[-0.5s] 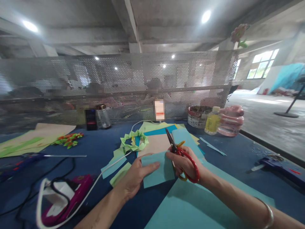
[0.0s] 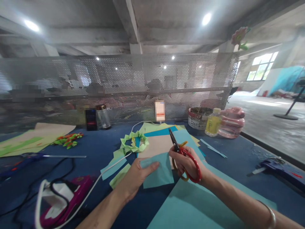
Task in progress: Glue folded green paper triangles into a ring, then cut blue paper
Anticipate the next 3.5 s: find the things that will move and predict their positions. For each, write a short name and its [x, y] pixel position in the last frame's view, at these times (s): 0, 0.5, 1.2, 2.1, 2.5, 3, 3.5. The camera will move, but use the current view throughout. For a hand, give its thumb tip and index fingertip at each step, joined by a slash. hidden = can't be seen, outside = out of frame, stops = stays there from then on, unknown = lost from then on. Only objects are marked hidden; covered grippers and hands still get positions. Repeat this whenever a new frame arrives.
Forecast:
red-handled scissors: [181, 153] [175, 160] [173, 165] stops
light blue paper square: [158, 170] [149, 158] [150, 161] stops
left hand: [163, 160]/[166, 157] [151, 149]/[153, 145] [153, 152]/[155, 147] stops
right hand: [168, 151]/[172, 159] [164, 157]/[170, 166] [158, 165]/[168, 170] [159, 162]/[171, 173] [160, 163]/[171, 172] stops

